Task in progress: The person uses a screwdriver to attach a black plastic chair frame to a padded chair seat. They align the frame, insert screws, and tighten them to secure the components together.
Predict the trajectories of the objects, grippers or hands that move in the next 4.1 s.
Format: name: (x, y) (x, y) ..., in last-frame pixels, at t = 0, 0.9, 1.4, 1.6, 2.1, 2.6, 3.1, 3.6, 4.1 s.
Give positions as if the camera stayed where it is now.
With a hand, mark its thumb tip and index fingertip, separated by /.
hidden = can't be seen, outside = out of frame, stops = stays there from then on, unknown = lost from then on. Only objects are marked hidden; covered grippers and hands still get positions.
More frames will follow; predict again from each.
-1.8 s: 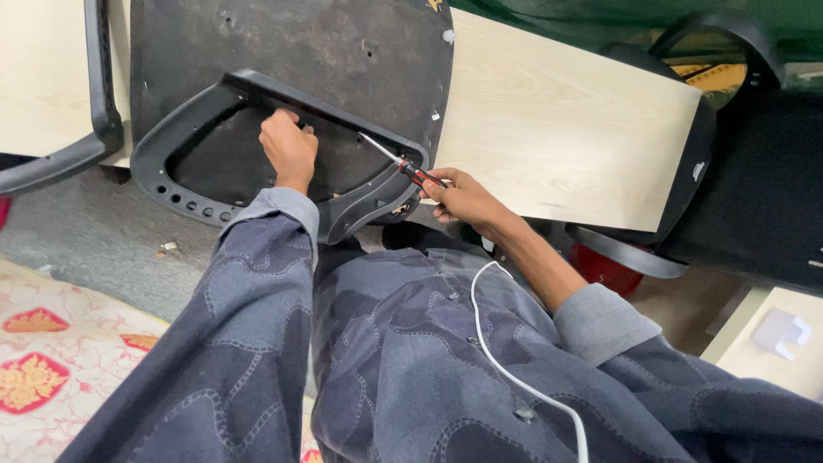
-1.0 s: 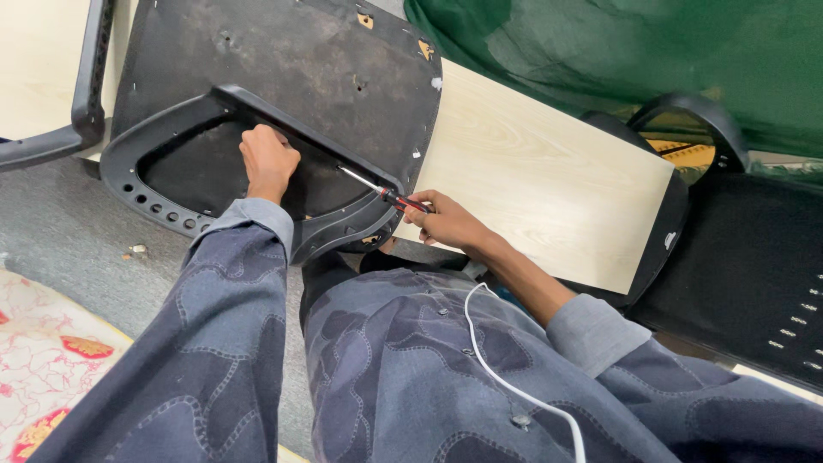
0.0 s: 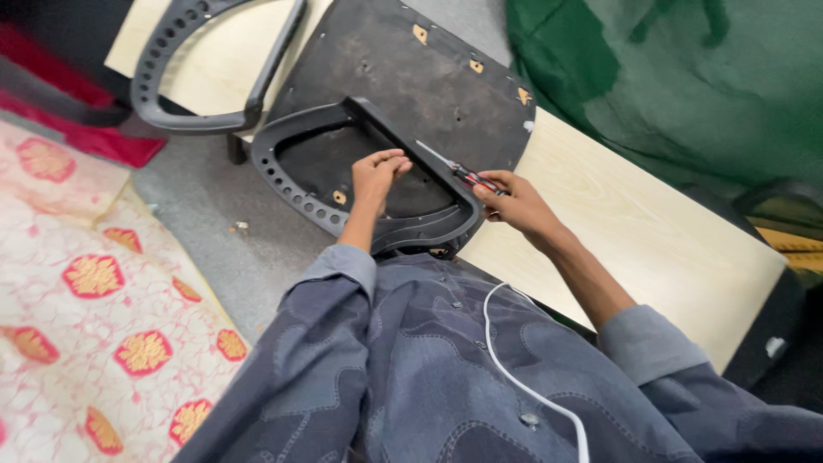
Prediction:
red and black screwdriver: (465, 174) (433, 202) (409, 218) (411, 212) (415, 206) (414, 203) (416, 207) (415, 211) (411, 204)
small metal screw: (406, 157) (364, 153) (354, 141) (356, 153) (359, 151) (358, 151) (363, 157) (360, 167) (363, 156)
left hand: (399, 159)/(401, 153) (353, 159)/(361, 150) (345, 141)/(353, 137) (350, 145)/(360, 142) (352, 140)/(362, 138) (351, 140)/(361, 144) (355, 152)/(365, 155) (355, 162)/(363, 163) (353, 148)/(364, 153)
right hand: (476, 189)/(477, 180) (451, 220)/(447, 203) (420, 234)/(421, 221) (424, 230)/(424, 219) (427, 223)/(427, 210) (429, 221)/(428, 208) (433, 225)/(429, 211) (425, 237)/(430, 213) (418, 232)/(425, 203)

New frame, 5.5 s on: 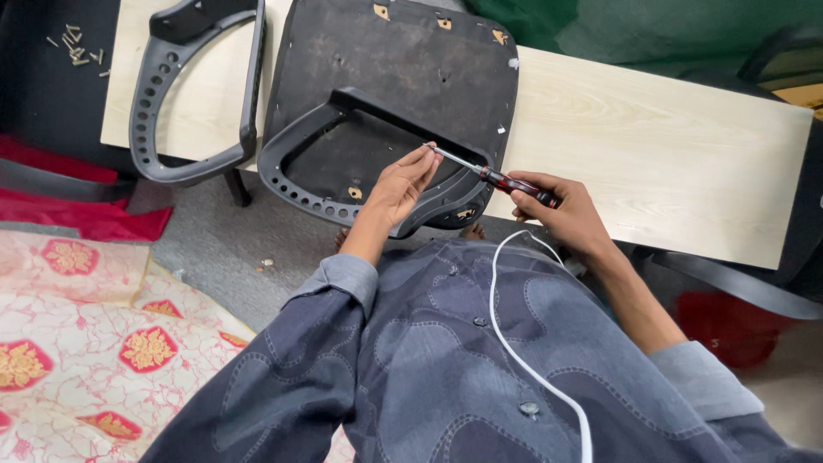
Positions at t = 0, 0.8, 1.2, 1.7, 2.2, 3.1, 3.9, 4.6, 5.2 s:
red and black screwdriver: (498, 179) (477, 197) (477, 198) (481, 200) (471, 184) (466, 182) (463, 180) (464, 182) (461, 172)
black plastic armrest frame: (411, 125) (416, 119) (417, 122) (413, 97) (420, 94) (416, 98) (410, 94) (411, 98) (415, 99)
small metal screw: (432, 147) (423, 187) (423, 188) (432, 191) hidden hidden hidden hidden hidden
left hand: (426, 154)/(434, 145) (374, 234)/(365, 199) (364, 235)/(361, 207) (404, 228)/(392, 210) (417, 223)/(401, 198) (422, 215)/(403, 194) (432, 208)/(424, 181) (430, 212)/(424, 185) (429, 220)/(423, 189)
right hand: (515, 196)/(507, 177) (493, 206)/(491, 193) (491, 209)/(490, 194) (495, 210)/(495, 197) (471, 191)/(474, 176) (466, 191)/(468, 177) (465, 187)/(466, 172) (472, 178)/(474, 180) (448, 181)/(462, 162)

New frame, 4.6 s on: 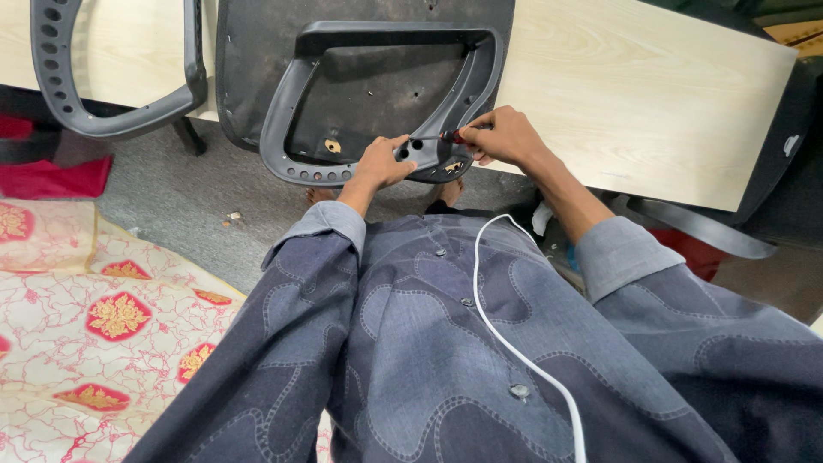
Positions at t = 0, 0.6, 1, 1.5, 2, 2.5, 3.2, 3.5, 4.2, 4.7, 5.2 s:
red and black screwdriver: (454, 135) (451, 124) (442, 126) (437, 117) (435, 119) (440, 133) (439, 140) (435, 141) (430, 133) (429, 130) (429, 137)
black plastic armrest frame: (396, 31) (401, 33) (399, 32) (409, 37) (412, 40) (409, 35) (407, 41) (404, 41) (399, 33) stops
left hand: (413, 166)/(406, 135) (411, 175)/(403, 139) (403, 168)/(400, 145) (402, 171)/(399, 153) (408, 176)/(410, 161) (413, 155)/(413, 151) (415, 150)/(414, 150) (415, 156)/(412, 157) (429, 172)/(412, 142) stops
right hand: (463, 132)/(464, 133) (436, 134)/(451, 112) (434, 130)/(446, 122) (427, 111)/(444, 100) (427, 129)/(444, 113) (432, 133)/(448, 117) (431, 138)/(462, 139) (448, 156)/(437, 143) (444, 148)/(433, 130) (423, 132)/(450, 148) (437, 149)/(441, 140)

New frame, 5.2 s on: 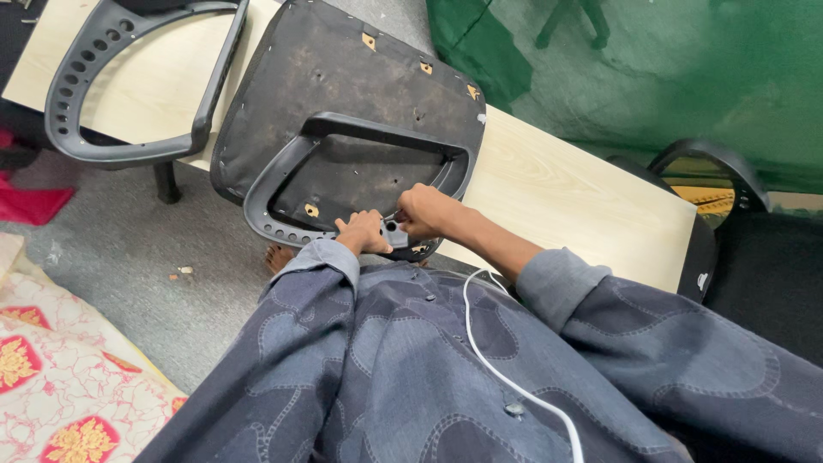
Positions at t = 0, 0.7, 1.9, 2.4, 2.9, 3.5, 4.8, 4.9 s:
left hand: (390, 252)/(378, 220) (391, 255)/(378, 222) (391, 256)/(378, 223) (390, 256)/(378, 222) (391, 256)/(378, 221) (392, 255)/(381, 222) (391, 258)/(362, 234) (390, 257)/(361, 234)
right hand: (405, 225)/(410, 219) (417, 227)/(408, 220) (404, 231)/(423, 229) (412, 218)/(421, 215) (418, 227)/(408, 222) (422, 226)/(416, 213) (406, 207)/(425, 214) (410, 209)/(424, 215)

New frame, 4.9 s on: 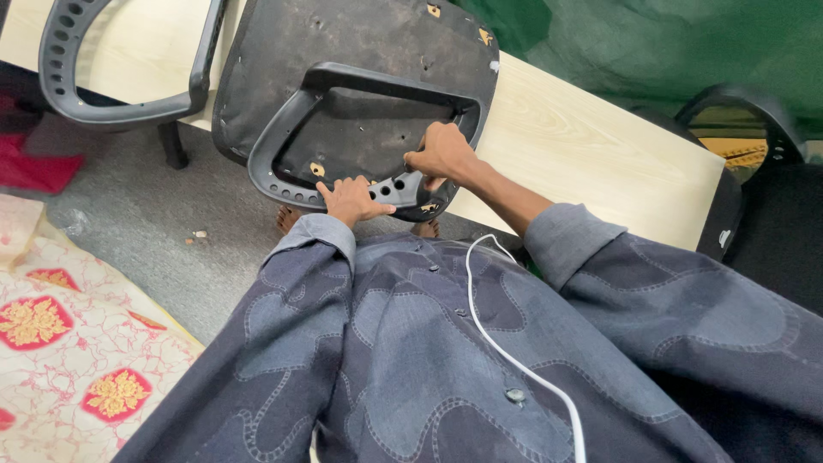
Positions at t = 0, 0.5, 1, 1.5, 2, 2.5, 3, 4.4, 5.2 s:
red and black screwdriver: (417, 157) (414, 157) (414, 165) (414, 166) (411, 166) (397, 157) (369, 151) (378, 165) (378, 166)
black plastic armrest frame: (393, 85) (391, 85) (388, 84) (387, 84) (391, 83) (385, 85) (380, 77) (367, 79) (365, 79)
left hand: (395, 212)/(364, 189) (395, 211)/(367, 185) (396, 211)/(368, 187) (395, 211)/(369, 186) (396, 209)/(363, 186) (363, 194)/(316, 175) (362, 189)/(365, 193) (374, 194)/(367, 209) (377, 194)/(377, 208)
right hand: (412, 158)/(428, 165) (417, 167)/(419, 166) (424, 176)/(422, 166) (422, 167)/(430, 177) (426, 175)/(415, 168) (406, 167)/(409, 158) (371, 157)/(384, 155) (388, 174)/(387, 166) (388, 171)/(387, 164)

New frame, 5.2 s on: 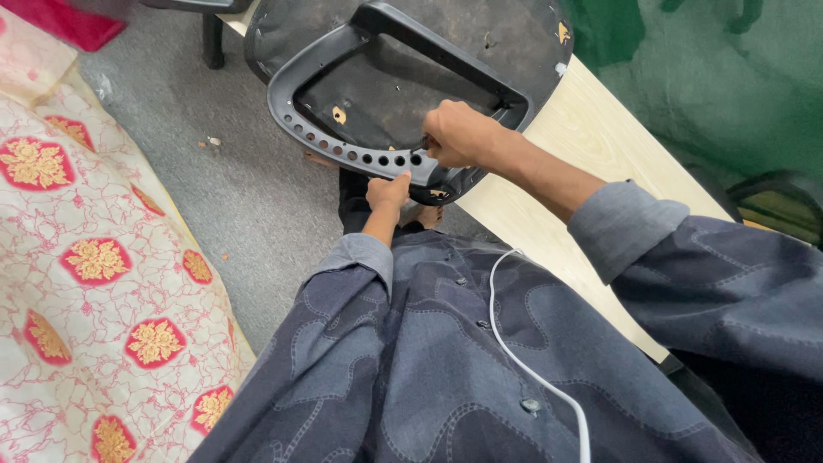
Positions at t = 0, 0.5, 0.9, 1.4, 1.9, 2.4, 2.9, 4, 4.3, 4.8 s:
red and black screwdriver: (427, 143) (438, 141) (438, 144) (433, 152) (434, 155) (438, 142) (445, 147) (446, 138) (445, 121) (448, 123)
black plastic armrest frame: (444, 51) (452, 57) (455, 64) (449, 68) (437, 67) stops
left hand: (408, 171)/(403, 186) (411, 176)/(402, 191) (414, 180)/(401, 196) (395, 155)/(389, 164) (388, 129)/(377, 121) (391, 112)/(392, 98) (388, 100)/(389, 105) (383, 117)/(380, 105) (381, 116)/(384, 118) (372, 112)/(378, 110)
right hand: (435, 150)/(436, 144) (437, 151)/(446, 140) (437, 153)/(451, 158) (435, 166)/(434, 151) (426, 153)/(447, 166) (433, 138)/(449, 142) (441, 145)/(456, 151) (445, 136)/(456, 143) (448, 127)/(452, 118) (455, 133)/(458, 119)

